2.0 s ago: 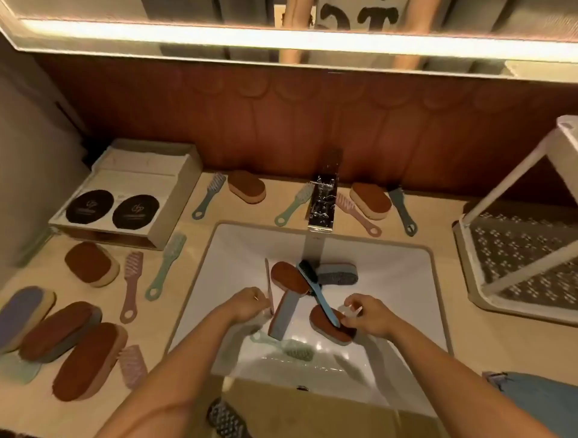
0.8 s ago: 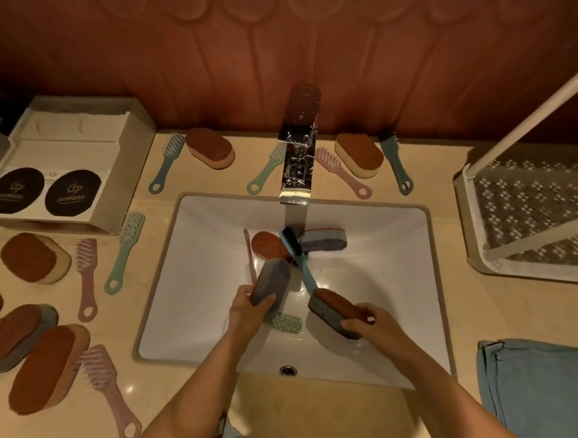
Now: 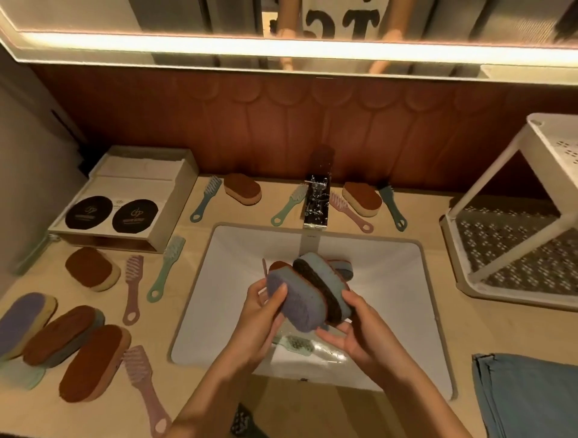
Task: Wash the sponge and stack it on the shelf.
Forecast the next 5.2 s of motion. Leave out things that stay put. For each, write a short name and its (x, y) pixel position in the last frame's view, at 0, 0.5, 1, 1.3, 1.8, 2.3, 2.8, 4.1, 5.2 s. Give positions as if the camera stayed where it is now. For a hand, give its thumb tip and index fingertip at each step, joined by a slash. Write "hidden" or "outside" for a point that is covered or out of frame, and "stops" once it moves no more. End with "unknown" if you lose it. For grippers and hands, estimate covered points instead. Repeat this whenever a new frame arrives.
blue sponge with purple and brown pads: (296, 299) (277, 292) (275, 273) (318, 237) (433, 200) outside outside (571, 113) (571, 113)
blue sponge with dark and brown pads: (323, 286) (297, 274) (303, 274) (342, 261) (454, 236) outside outside outside outside
left hand: (283, 285)/(279, 276) (282, 269)/(277, 248) (295, 260)/(284, 229) (349, 249)/(338, 173) (486, 212)/(480, 122) outside outside outside/(560, 89) (248, 201)/(248, 205)
right hand: (339, 290)/(325, 280) (301, 283)/(300, 265) (326, 267)/(310, 257) (358, 210)/(356, 183) (495, 182)/(473, 157) outside outside outside (371, 215)/(375, 211)

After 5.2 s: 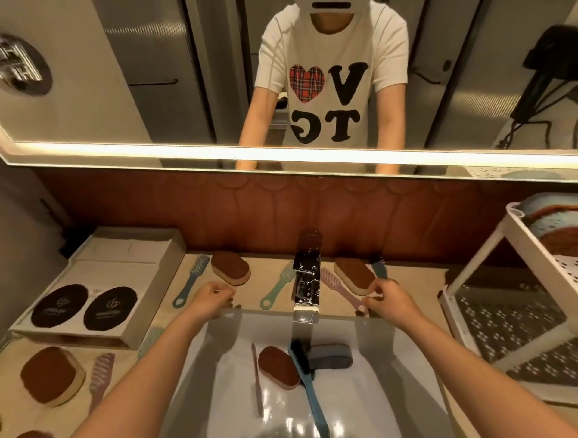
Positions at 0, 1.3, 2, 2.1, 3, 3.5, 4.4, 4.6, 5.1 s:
pink sponge with gray and brown pads: (230, 267) (237, 270) (247, 336) (256, 353) (264, 383) (266, 406) (338, 341) (357, 337) (408, 315)
yellow sponge with brown pad: (355, 275) (347, 271) (353, 317) (337, 340) (289, 402) outside (349, 411) (366, 404) (424, 359)
left hand: (234, 288)/(233, 293) (241, 268)/(230, 275) (237, 318)/(250, 313) (242, 332)/(267, 330) (288, 391)/(291, 362) (296, 416)/(299, 363) (349, 320)/(355, 361) (359, 319)/(363, 362) (399, 290)/(400, 307)
right hand: (363, 300)/(367, 294) (346, 283)/(357, 266) (352, 324)/(363, 297) (337, 345)/(348, 315) (327, 376)/(305, 377) (277, 376)/(280, 361) (362, 318)/(335, 340) (370, 322)/(356, 347) (430, 300)/(407, 301)

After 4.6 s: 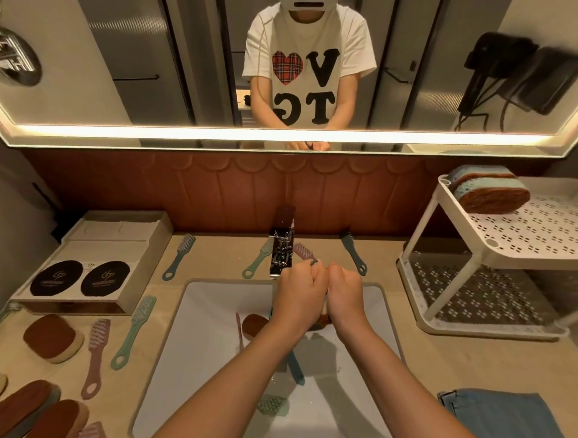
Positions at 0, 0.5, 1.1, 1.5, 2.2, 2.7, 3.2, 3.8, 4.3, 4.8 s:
pink sponge with gray and brown pads: (318, 275) (351, 257) (437, 200) (498, 177) (490, 198) (490, 198) (479, 200) stops
yellow sponge with brown pad: (322, 318) (362, 282) (466, 229) (526, 204) (516, 221) (514, 221) (510, 220) (505, 218) hidden hidden
left hand: (318, 261)/(320, 288) (347, 235)/(348, 248) (458, 198)/(436, 186) (530, 180)/(483, 160) (512, 210)/(485, 178) (516, 211)/(483, 179) (477, 210)/(468, 199) (276, 271)/(279, 267) (232, 337)/(232, 337) (227, 331)/(232, 329)
right hand: (329, 265)/(317, 281) (370, 241)/(356, 246) (498, 198)/(461, 183) (556, 173)/(530, 165) (531, 191)/(531, 208) (532, 195)/(542, 205) (502, 202)/(506, 208) (336, 274)/(336, 268) (307, 329)/(304, 320) (308, 334)/(306, 309)

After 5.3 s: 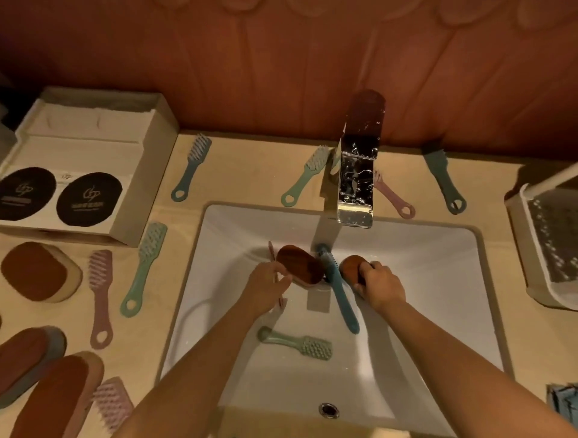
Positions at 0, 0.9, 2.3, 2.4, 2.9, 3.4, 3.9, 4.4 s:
pink sponge with purple and brown pads: (299, 265) (310, 278) (321, 364) (307, 339) (304, 318) (298, 317) (302, 321) (391, 292)
blue sponge with brown pad: (355, 270) (358, 287) (341, 315) (346, 306) (339, 302) (330, 305) (319, 344) (377, 314)
left hand: (288, 273)/(287, 271) (316, 284)/(303, 261) (332, 332)/(304, 264) (329, 312)/(289, 252) (322, 324)/(320, 291) (313, 308)/(318, 283) (326, 365)/(327, 297) (378, 327)/(342, 246)
right hand: (356, 281)/(362, 268) (362, 290)/(368, 283) (321, 382)/(327, 296) (322, 366)/(334, 288) (348, 305)/(341, 266) (330, 317)/(339, 270) (335, 311)/(340, 255) (415, 291)/(405, 270)

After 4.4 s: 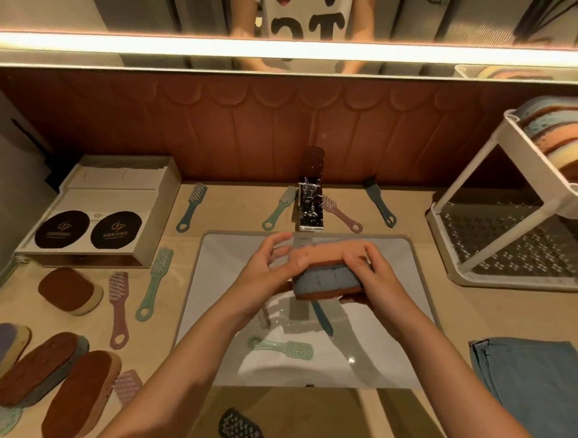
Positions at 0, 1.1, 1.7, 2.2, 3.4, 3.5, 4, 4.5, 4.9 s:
pink sponge with purple and brown pads: (329, 254) outside outside outside outside outside outside hidden hidden
blue sponge with brown pad: (329, 281) outside outside outside outside outside outside hidden hidden
left hand: (316, 263)/(299, 232) outside outside outside outside outside (548, 171)/(529, 172) (312, 253)/(312, 250) (155, 334)/(141, 321)
right hand: (342, 251)/(339, 244) outside outside outside outside outside outside (390, 236)/(390, 243) (297, 288)/(298, 299)

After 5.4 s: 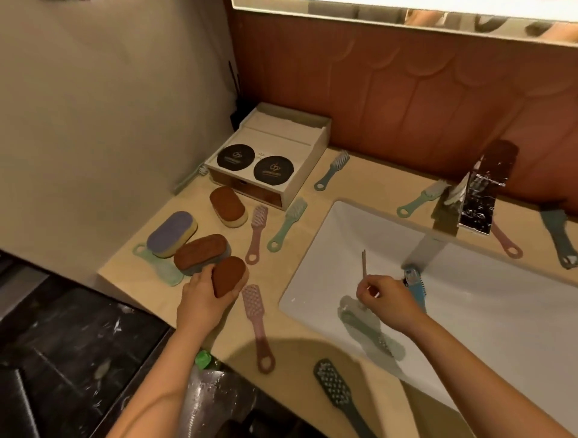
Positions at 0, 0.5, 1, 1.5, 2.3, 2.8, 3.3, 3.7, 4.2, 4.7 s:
pink sponge with brown pad: (226, 278) (281, 259) (321, 258) (374, 267) (363, 261) (360, 265) (350, 264) (352, 302) (367, 277) (409, 276)
blue sponge with rough brown pad: (202, 254) (202, 254) (208, 250) (233, 240) (330, 266) (330, 265) (324, 260) (354, 267) (370, 251) (416, 243)
left hand: (238, 287)/(213, 265) (291, 273)/(269, 238) (223, 256)/(201, 227) (245, 240)/(227, 227) (322, 237)/(331, 238) (344, 245)/(343, 238) (348, 252)/(342, 233) (372, 287)/(369, 242) (366, 236)/(363, 226) (419, 225)/(412, 246)
right hand: (359, 292)/(356, 300) (285, 257)/(297, 247) (335, 252)/(333, 244) (376, 251)/(357, 248) (368, 239)/(367, 227) (364, 242)/(366, 231) (355, 239)/(350, 235) (353, 256)/(351, 226) (378, 243)/(380, 241) (428, 227)/(409, 241)

